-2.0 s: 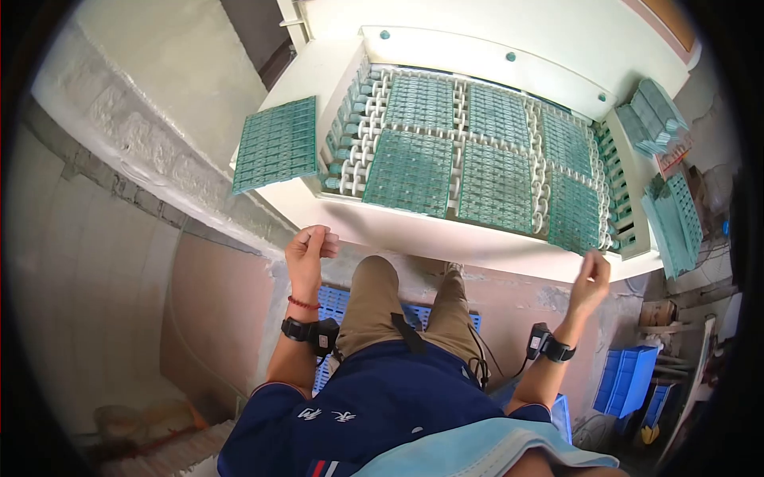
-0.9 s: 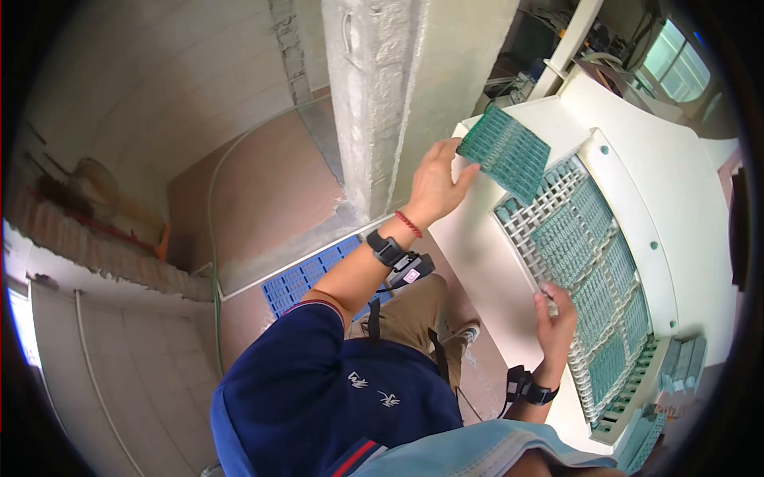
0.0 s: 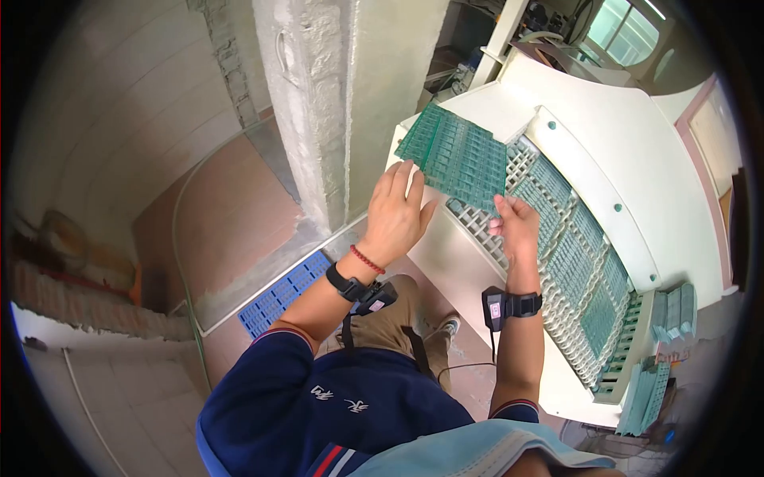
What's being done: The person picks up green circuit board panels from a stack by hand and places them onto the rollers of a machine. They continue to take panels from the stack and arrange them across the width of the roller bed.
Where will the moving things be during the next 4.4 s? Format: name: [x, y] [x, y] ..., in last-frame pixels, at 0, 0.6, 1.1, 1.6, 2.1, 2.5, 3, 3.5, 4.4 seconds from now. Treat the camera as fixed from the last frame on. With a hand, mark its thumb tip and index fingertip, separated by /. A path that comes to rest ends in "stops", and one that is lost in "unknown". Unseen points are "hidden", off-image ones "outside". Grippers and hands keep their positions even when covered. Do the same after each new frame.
green circuit board panel: hidden hidden hidden [525, 258] [535, 251] [569, 204] stops
green circuit board panel: hidden hidden hidden [563, 297] [602, 250] stops
green circuit board panel: [460, 157] [523, 283] [517, 276] [568, 308] [597, 349] [630, 295] stops
green circuit board panel: hidden hidden hidden hidden hidden hidden hidden [457, 150] [521, 222]
left hand: [431, 200]/[421, 173] [473, 293]/[482, 303] [461, 279]/[464, 284] [460, 253]/[462, 257] [473, 245]/[472, 258] [448, 240]/[451, 252] [404, 190]/[406, 189] [420, 174]/[402, 149] [435, 238]/[434, 216]
right hand: [497, 196]/[495, 200] [526, 329]/[521, 327] [513, 319]/[508, 319] [555, 348]/[549, 349] [583, 385]/[579, 386] [577, 352]/[588, 353] [560, 328]/[570, 319] [517, 271]/[524, 260] [534, 272]/[525, 273]

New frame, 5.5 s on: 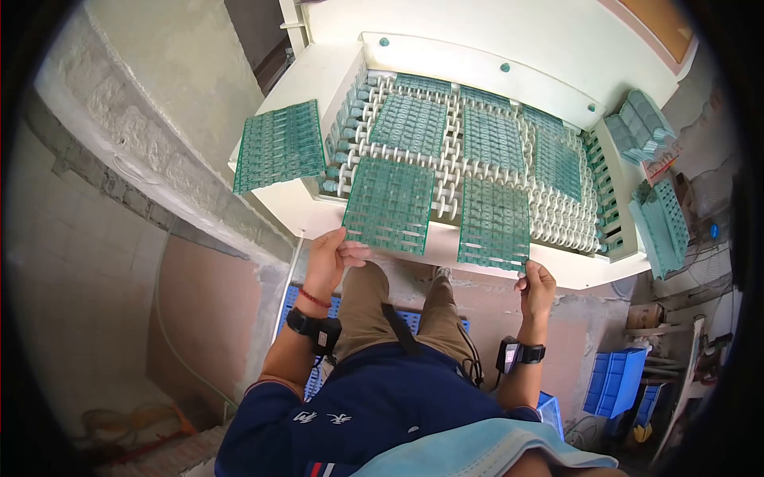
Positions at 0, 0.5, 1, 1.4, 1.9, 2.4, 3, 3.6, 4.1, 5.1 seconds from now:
green circuit board panel: [389, 205] [419, 141] stops
green circuit board panel: [494, 223] [489, 115] stops
green circuit board panel: hidden hidden [273, 148] [296, 164] [454, 226] [564, 195] [564, 171] stops
green circuit board panel: hidden hidden hidden hidden hidden hidden hidden hidden [404, 219] [403, 162]
green circuit board panel: hidden hidden hidden hidden hidden [402, 223] [424, 235] [421, 228] [464, 225] [561, 228]
left hand: [340, 229]/[354, 233] [290, 216]/[315, 217] [233, 186]/[249, 180] [252, 205]/[265, 203] [372, 251]/[388, 245] [343, 258]/[360, 252] [366, 267]/[383, 264] [381, 267]/[387, 265] [370, 250]/[378, 254] [336, 223]/[351, 229]
right hand: [531, 262]/[524, 265] [541, 260]/[532, 262] [540, 261]/[532, 262] [512, 256]/[504, 260] [480, 257]/[475, 268] [584, 227]/[582, 236] [453, 284]/[451, 285] [460, 271]/[460, 272] [505, 262]/[500, 265] [588, 266]/[582, 269]

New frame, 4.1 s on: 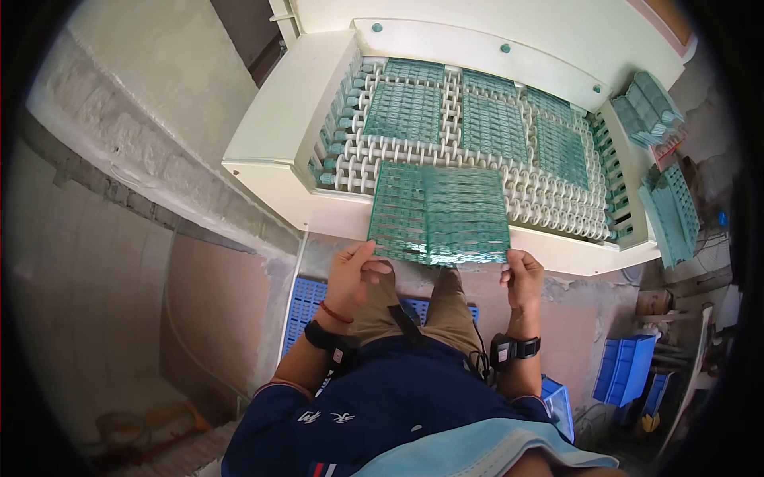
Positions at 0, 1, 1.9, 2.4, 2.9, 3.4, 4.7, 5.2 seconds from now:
green circuit board panel: [403, 211] [408, 88] stops
green circuit board panel: [467, 216] [575, 216] [549, 125] stops
stack of green circuit boards: hidden hidden [681, 205] [675, 205] [580, 169] [298, 139] [268, 146] [275, 145]
green circuit board panel: hidden hidden hidden hidden hidden hidden [176, 195] [367, 188]
left hand: [370, 245]/[379, 248] [334, 218]/[351, 223] [339, 242]/[350, 248] [331, 252]/[342, 257] [343, 249]/[355, 253] [315, 266]/[328, 267] [262, 204]/[231, 192] [333, 240]/[346, 235]
right hand: [511, 252]/[506, 256] [597, 255]/[591, 258] [694, 241]/[682, 240] [691, 239]/[681, 235] [607, 227]/[598, 228] [296, 175]/[296, 189] [324, 148]/[335, 156] [463, 213]/[457, 216]

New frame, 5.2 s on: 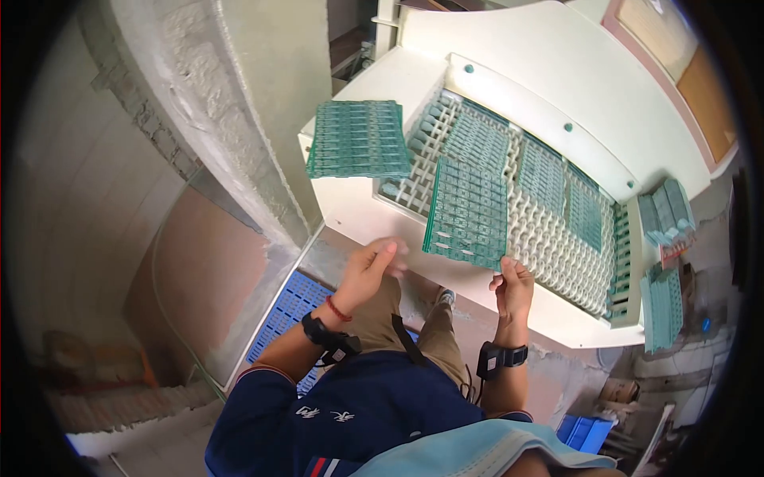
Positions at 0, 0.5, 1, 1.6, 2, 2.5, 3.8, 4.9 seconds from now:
green circuit board panel: hidden hidden [463, 208] [476, 199] [472, 188] [493, 142] stops
green circuit board panel: hidden hidden [549, 243] [556, 222] stops
green circuit board panel: [468, 213] [490, 237] [551, 251] [594, 267] [593, 257] [603, 209] stops
green circuit board panel: hidden hidden hidden hidden hidden hidden [486, 214] [555, 253]
left hand: [394, 248]/[403, 247] [433, 248]/[440, 257] [413, 217]/[418, 228] [459, 262]/[467, 228] [464, 243]/[463, 205] [303, 188]/[327, 187] [365, 230]/[383, 238] [422, 223]/[417, 233]
right hand: [504, 258]/[497, 260] [511, 279]/[505, 284] [572, 287]/[565, 293] [583, 292]/[595, 286] [580, 286]/[589, 277] [509, 249]/[511, 246] [510, 256]/[501, 260] [558, 293]/[551, 295]

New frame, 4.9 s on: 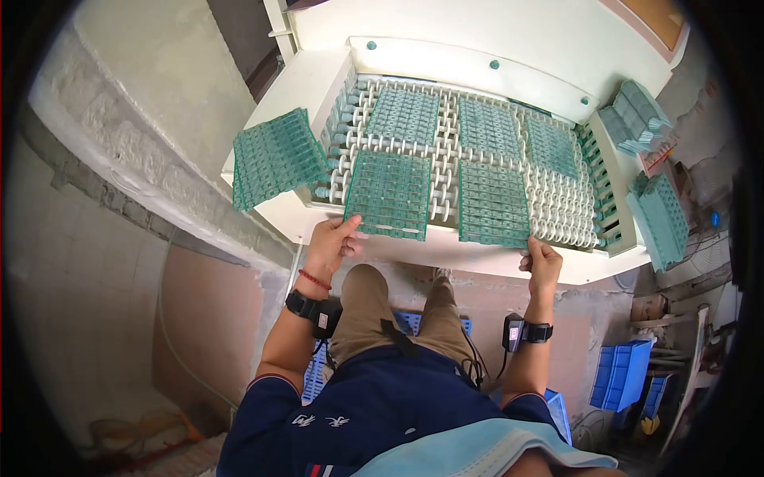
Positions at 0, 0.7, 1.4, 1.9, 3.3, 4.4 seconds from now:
green circuit board panel: [388, 194] [388, 169] stops
green circuit board panel: [493, 204] [561, 209] [565, 136] stops
green circuit board panel: hidden hidden hidden hidden [398, 219] [405, 137]
green circuit board panel: hidden hidden hidden hidden [467, 228] [589, 202]
left hand: [356, 215]/[358, 226] [327, 239]/[336, 244] [309, 247]/[319, 252] [226, 192]/[248, 189] [369, 240]/[371, 237] [333, 243]/[351, 254]
right hand: [533, 239]/[526, 243] [591, 242]/[595, 246] [489, 223]/[509, 204] [451, 234]/[458, 225] [504, 266]/[500, 272] [595, 266]/[589, 269]

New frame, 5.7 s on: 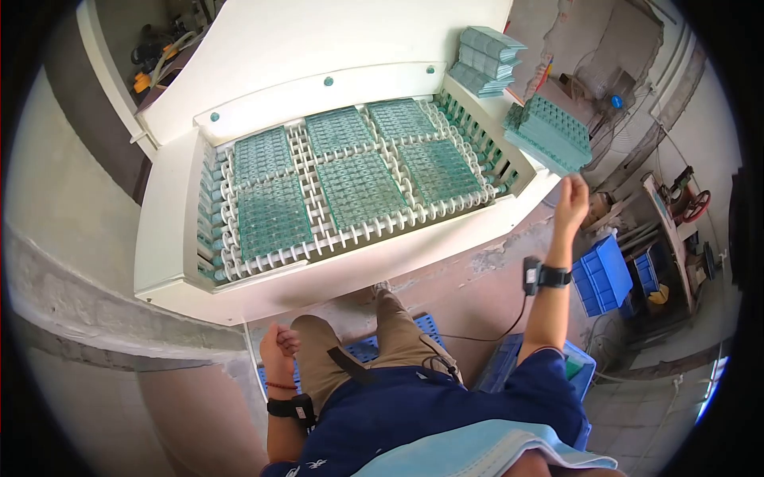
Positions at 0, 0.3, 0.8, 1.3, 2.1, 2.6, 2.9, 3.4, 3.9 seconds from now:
stack of green circuit boards: [556, 126] [558, 127] [554, 125] [547, 121] [533, 125] [303, 153] [177, 242] [152, 266] [149, 269]
left hand: [271, 324]/[283, 329] [274, 324]/[287, 328] [271, 329]/[284, 333] [272, 332]/[284, 337] [277, 326]/[289, 330] [263, 340]/[276, 342] [248, 358]/[260, 359] [246, 357]/[258, 358] [136, 321]/[125, 323]
right hand: [567, 178]/[570, 174] [582, 160]/[590, 161] [571, 162]/[581, 160] [552, 157]/[571, 135] [560, 163]/[553, 136] [373, 184]/[335, 160] [217, 261]/[187, 249] [150, 313]/[147, 307] [177, 275]/[194, 260]

